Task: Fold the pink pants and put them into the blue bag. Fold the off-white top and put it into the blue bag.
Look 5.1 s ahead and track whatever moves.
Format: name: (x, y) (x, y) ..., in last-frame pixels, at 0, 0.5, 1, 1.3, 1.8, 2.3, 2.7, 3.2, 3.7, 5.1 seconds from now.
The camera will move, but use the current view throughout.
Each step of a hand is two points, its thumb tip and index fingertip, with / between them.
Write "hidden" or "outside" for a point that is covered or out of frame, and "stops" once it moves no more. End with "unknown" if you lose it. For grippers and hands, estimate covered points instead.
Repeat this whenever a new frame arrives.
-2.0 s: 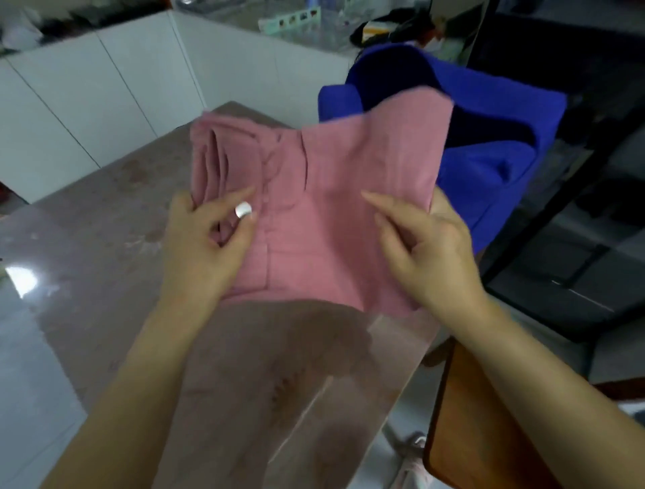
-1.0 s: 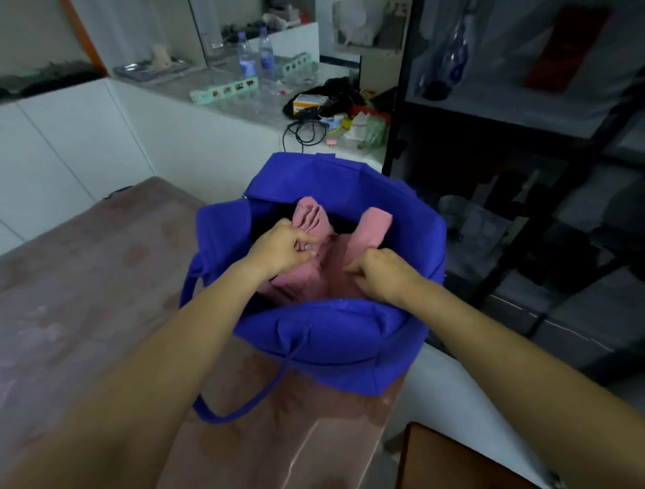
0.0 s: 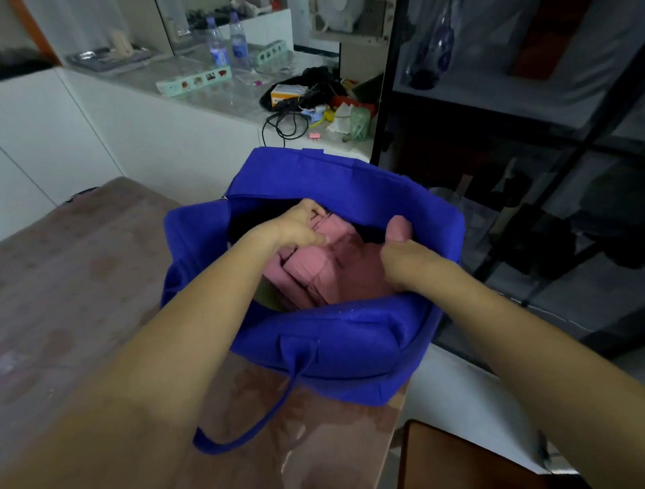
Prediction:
pink pants: (336, 267) (332, 272) (341, 277) (324, 249) (313, 253) stops
left hand: (328, 240)/(322, 213) (327, 264)/(316, 221) (329, 322)/(321, 247) (352, 283)/(349, 262) outside outside outside unknown
right hand: (390, 267)/(394, 259) (384, 264)/(377, 260) (370, 296)/(373, 277) (352, 257)/(347, 241) outside unknown

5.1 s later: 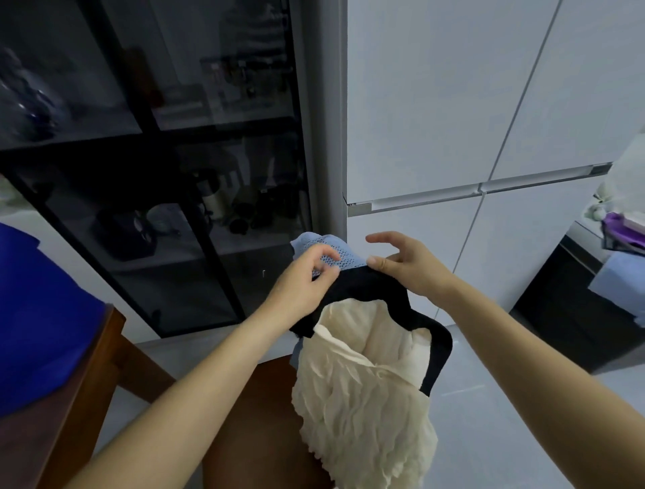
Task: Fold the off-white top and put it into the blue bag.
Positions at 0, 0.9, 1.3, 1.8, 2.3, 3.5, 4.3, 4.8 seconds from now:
off-white top with black collar: (365, 388) (338, 382) (206, 435) outside outside outside outside outside
left hand: (340, 265)/(342, 258) (171, 282)/(172, 258) outside unknown
right hand: (366, 258)/(365, 239) (373, 275)/(346, 258) (241, 333)/(192, 362) outside unknown

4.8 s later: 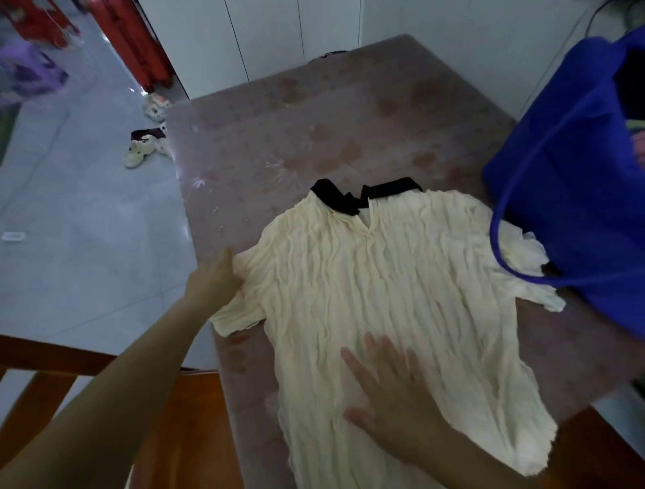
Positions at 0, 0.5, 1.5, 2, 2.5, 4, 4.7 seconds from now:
off-white top with black collar: (388, 323) (386, 338) (406, 325) (406, 327) (406, 330) (405, 369) (441, 455)
left hand: (240, 277)/(229, 254) (239, 272)/(240, 237) (361, 253)/(341, 225) unknown
right hand: (342, 399)/(348, 342) outside/(328, 450) (453, 407)/(470, 367) unknown

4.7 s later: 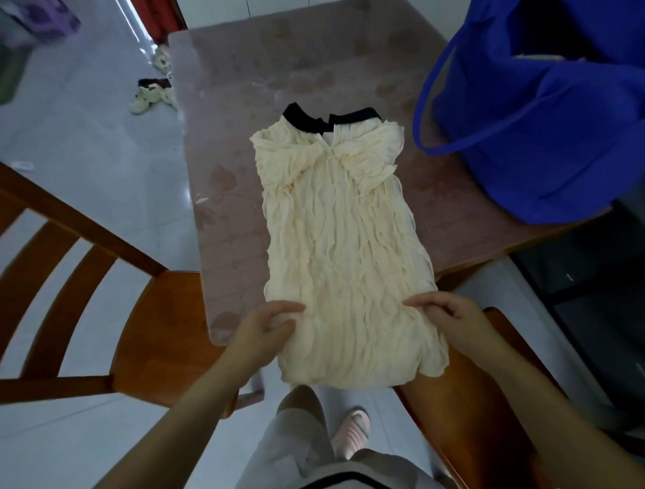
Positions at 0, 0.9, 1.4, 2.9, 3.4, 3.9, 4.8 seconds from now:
off-white top with black collar: (341, 252) (332, 176) (333, 172) (335, 175) (333, 177) (330, 173) (329, 158)
left hand: (294, 318)/(307, 310) (277, 157)/(286, 148) (306, 172)/(309, 140) (299, 156)/(304, 148) (293, 130)/(273, 124) (277, 138)/(245, 130) (290, 140)/(261, 111)
right hand: (424, 307)/(407, 304) (376, 151)/(364, 143) (351, 165)/(356, 141) (354, 136)/(363, 139) (351, 127)/(369, 129) (369, 132)/(391, 119) (365, 152)/(397, 131)

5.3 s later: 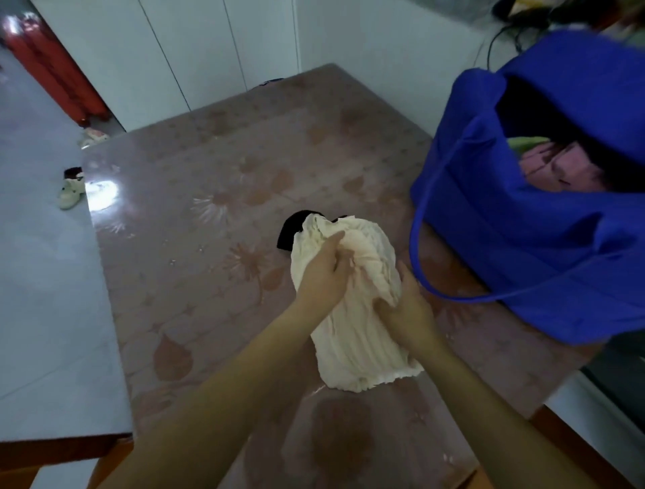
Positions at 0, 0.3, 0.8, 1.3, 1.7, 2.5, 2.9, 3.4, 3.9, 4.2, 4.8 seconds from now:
off-white top with black collar: (355, 302) (357, 305) (348, 302) (354, 300) (355, 302) (469, 145) outside (598, 176) (599, 181) (585, 191) (604, 169)
left hand: (346, 253)/(341, 231) (364, 282)/(368, 255) (371, 231)/(359, 197) (343, 265)/(308, 234) (346, 271)/(338, 240) (433, 68)/outside outside (587, 197)/(570, 158) (613, 209)/(614, 170) (602, 228)/(608, 194) outside
right hand: (373, 295)/(393, 255) (381, 301)/(421, 274) (373, 298)/(415, 276) (361, 277)/(385, 238) (361, 333)/(386, 271) (560, 186)/(550, 109) outside outside/(613, 213) (644, 221)/(624, 197) (613, 246)/(590, 225) outside

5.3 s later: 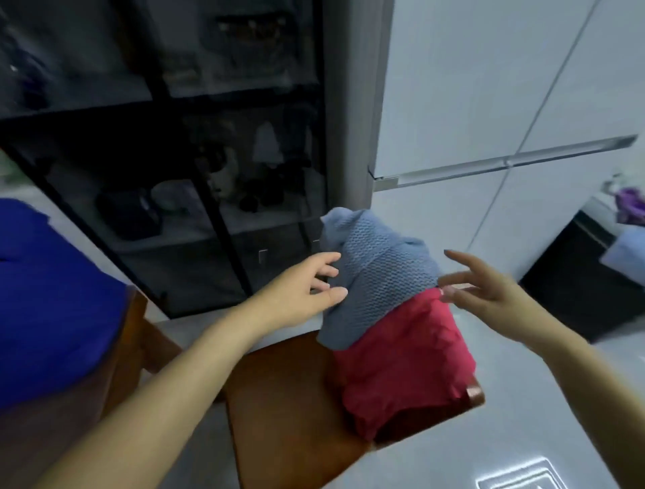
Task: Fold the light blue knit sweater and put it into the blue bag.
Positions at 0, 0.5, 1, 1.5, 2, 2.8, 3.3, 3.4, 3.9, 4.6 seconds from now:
light blue knit sweater: (375, 272) (383, 273) (374, 266) (323, 260) (285, 336) (289, 302) (243, 359) (228, 366) (84, 466) outside
left hand: (344, 290)/(341, 250) (409, 247)/(396, 227) (405, 237)/(396, 225) (311, 200)/(306, 177) (284, 262)/(268, 235) (214, 228)/(226, 217) (91, 328)/(93, 344) (56, 347)/(50, 376) outside unknown
right hand: (439, 289)/(442, 251) (438, 261)/(450, 257) (415, 214)/(413, 194) (391, 216)/(384, 187) (310, 224)/(306, 204) (331, 232)/(317, 210) (265, 217)/(247, 197) (240, 220)/(220, 192) (50, 344)/(25, 293) outside

